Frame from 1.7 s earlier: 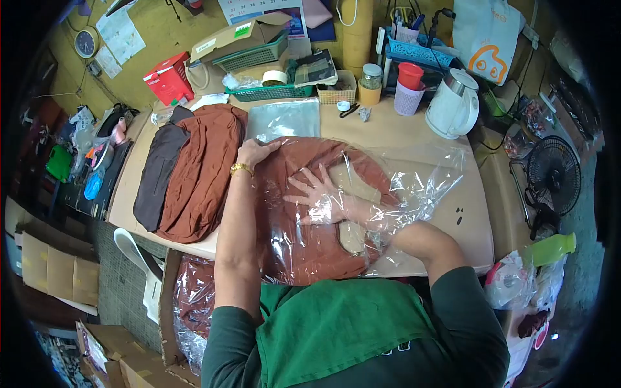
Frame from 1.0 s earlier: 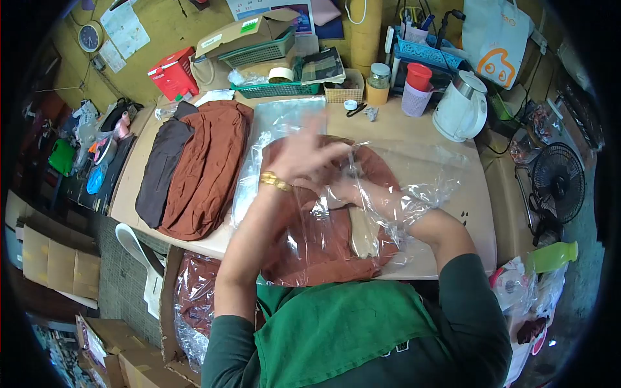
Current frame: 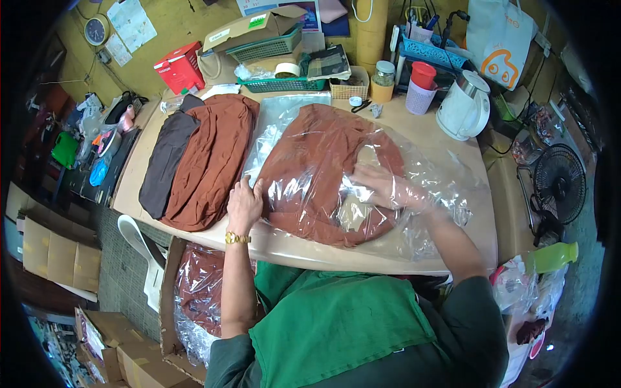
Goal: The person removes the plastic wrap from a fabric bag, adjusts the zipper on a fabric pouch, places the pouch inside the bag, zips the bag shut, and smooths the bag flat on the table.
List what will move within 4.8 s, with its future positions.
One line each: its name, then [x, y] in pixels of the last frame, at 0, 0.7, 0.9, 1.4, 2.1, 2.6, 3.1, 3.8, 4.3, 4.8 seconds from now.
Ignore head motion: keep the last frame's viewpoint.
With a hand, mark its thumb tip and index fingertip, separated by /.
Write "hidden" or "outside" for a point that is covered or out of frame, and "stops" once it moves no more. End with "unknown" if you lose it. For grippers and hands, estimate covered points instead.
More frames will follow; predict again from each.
rust-brown fabric shoulder bag: [318, 177] [313, 182] [307, 197] [311, 193] [311, 193] [311, 193] [311, 195] [317, 196] [364, 167] [281, 184]
clear plastic bag: [357, 184] [368, 189] [357, 199] [364, 192] [361, 187] [360, 190] [347, 190] [355, 198] [358, 129] [335, 180]
left hand: [261, 181]/[246, 173] [244, 187]/[243, 198] [246, 213]/[232, 207] [299, 157]/[287, 137] [299, 155]/[283, 136] [299, 157]/[284, 136] [298, 156]/[283, 135] [285, 143]/[273, 126] [282, 171]/[274, 158] [228, 183]/[212, 160]
right hand: [361, 202]/[352, 178] [461, 197]/[454, 200] [454, 228]/[448, 233] [470, 203]/[465, 204] [469, 205]/[467, 195] [471, 185]/[477, 170] [436, 153]/[455, 148] [446, 172]/[442, 167] outside [455, 139]/[458, 142]

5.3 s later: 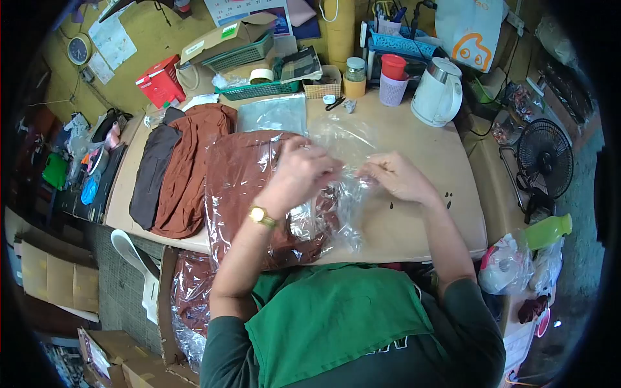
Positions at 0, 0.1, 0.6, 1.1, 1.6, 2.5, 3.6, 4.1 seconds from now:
rust-brown fabric shoulder bag: [260, 194] [271, 204] [274, 203] [270, 200] [273, 207] [275, 208] [267, 197] [266, 201]
left hand: [331, 178]/[334, 161] [294, 158]/[292, 153] [277, 147]/[278, 145] [221, 169]/[220, 162] [167, 136]/[177, 145] [174, 146]/[177, 147] [331, 199]/[338, 193] [335, 218]/[335, 206]
right hand: [364, 168]/[364, 177] [387, 162]/[383, 171] [389, 163]/[384, 167] [413, 164]/[417, 158] [402, 173]/[409, 172] [454, 162]/[449, 162] [339, 178]/[337, 171] [333, 173]/[334, 169]

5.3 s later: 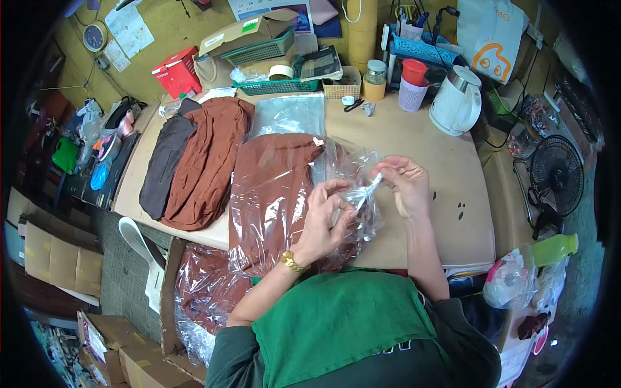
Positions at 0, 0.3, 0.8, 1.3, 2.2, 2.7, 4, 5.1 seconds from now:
rust-brown fabric shoulder bag: [283, 201] [278, 200] [283, 201] [282, 201] [283, 201] [283, 202] [303, 199] [303, 198]
clear plastic bag: [301, 199] [294, 197] [299, 198] [297, 196] [298, 198] [298, 199] [322, 197] [321, 197]
left hand: [354, 215]/[349, 210] [339, 203]/[332, 204] [361, 211]/[351, 187] [347, 205]/[345, 197] [352, 218]/[355, 210] [350, 214]/[346, 203] [308, 205]/[291, 183] [309, 206]/[291, 183]
right hand: [382, 171]/[382, 160] [361, 201]/[358, 191] [361, 198]/[355, 195] [371, 206]/[369, 203] [356, 204]/[358, 198] [364, 212]/[365, 209] [391, 208]/[393, 206] [398, 204]/[405, 197]

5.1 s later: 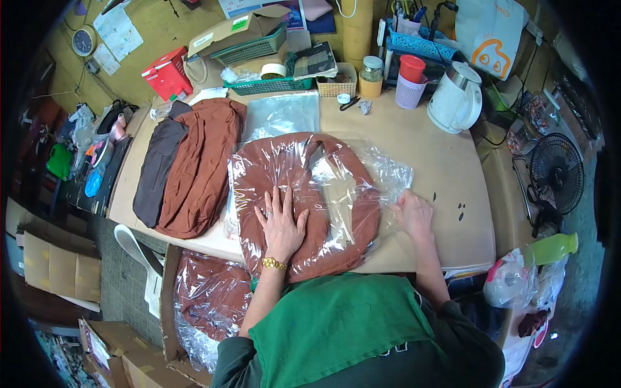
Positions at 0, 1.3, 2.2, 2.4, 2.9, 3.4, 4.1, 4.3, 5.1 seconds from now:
rust-brown fabric shoulder bag: [299, 204] [300, 204] [300, 202] [300, 202] [300, 203] [300, 203] [304, 204] [306, 204] [391, 131]
clear plastic bag: [318, 202] [318, 202] [332, 203] [332, 203] [328, 203] [329, 202] [336, 202] [336, 204] [342, 106]
right hand: [398, 207]/[405, 199] [400, 200]/[406, 196] [454, 204]/[454, 186] [454, 191]/[457, 182] [383, 178]/[382, 169] [408, 152]/[414, 145] [443, 184]/[441, 180] [457, 179]/[451, 183] [471, 191]/[437, 179]

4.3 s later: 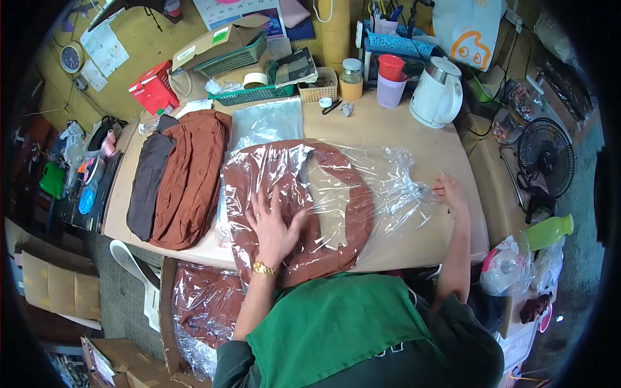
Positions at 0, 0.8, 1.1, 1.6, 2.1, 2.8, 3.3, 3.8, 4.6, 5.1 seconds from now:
rust-brown fabric shoulder bag: [294, 209] [371, 130] [364, 187] [360, 193] [355, 195] [354, 196] [353, 196] [353, 196] [260, 242] [201, 313]
clear plastic bag: [323, 206] [319, 109] [339, 191] [332, 197] [316, 200] [321, 200] [322, 197] [324, 202] [235, 263] [198, 326]
left hand: [303, 214]/[275, 188] [207, 111]/[225, 84] [234, 224]/[248, 208] [200, 224]/[190, 211] [198, 177]/[196, 181] [286, 210]/[265, 177] unknown
right hand: [442, 172]/[437, 177] [456, 182]/[421, 174] [432, 201]/[440, 185] [379, 180]/[380, 162] [345, 155]/[352, 135] [344, 154]/[352, 134] [341, 151]/[348, 133] [351, 216]/[355, 187] [302, 204]/[287, 196] [220, 296]/[209, 289]

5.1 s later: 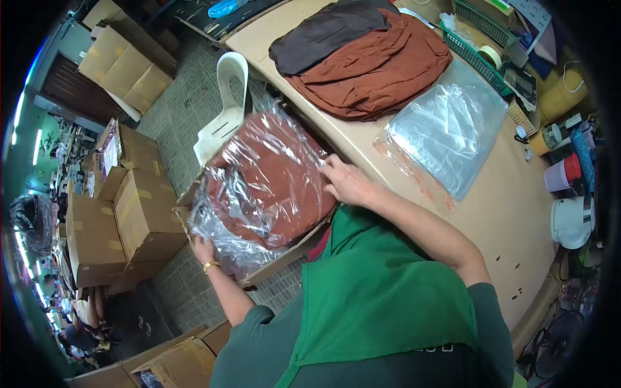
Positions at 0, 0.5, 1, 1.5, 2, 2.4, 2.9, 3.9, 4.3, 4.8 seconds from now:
rust-brown fabric shoulder bag: [274, 179] [295, 182] stops
clear plastic bag: [262, 189] [288, 193] stops
rust-brown fabric bag with dark lining: [361, 58] [361, 58] [361, 58] [369, 55] [422, 103] [458, 194] [473, 206] [480, 234] [474, 229] [468, 224]
black thread snips: [521, 140] [521, 140] [520, 139] [512, 188] [540, 221] [498, 239] [509, 211] [496, 218] [503, 215] [500, 215]
left hand: [209, 236]/[202, 233] [200, 205]/[179, 205] [380, 142]/[383, 117] [386, 80]/[372, 82] [487, 186]/[487, 182] [419, 203]/[431, 180] [445, 268]/[463, 250] [445, 244]/[464, 225] [451, 226]/[463, 211] [477, 195]/[480, 186]
right hand: [328, 186]/[322, 170] [504, 180]/[505, 173] [512, 140]/[519, 137] [516, 199]/[522, 188] [536, 212]/[533, 206] [498, 234]/[497, 236] [508, 204]/[499, 209] [497, 221]/[500, 219] [501, 211]/[501, 211] [500, 212]/[505, 210]

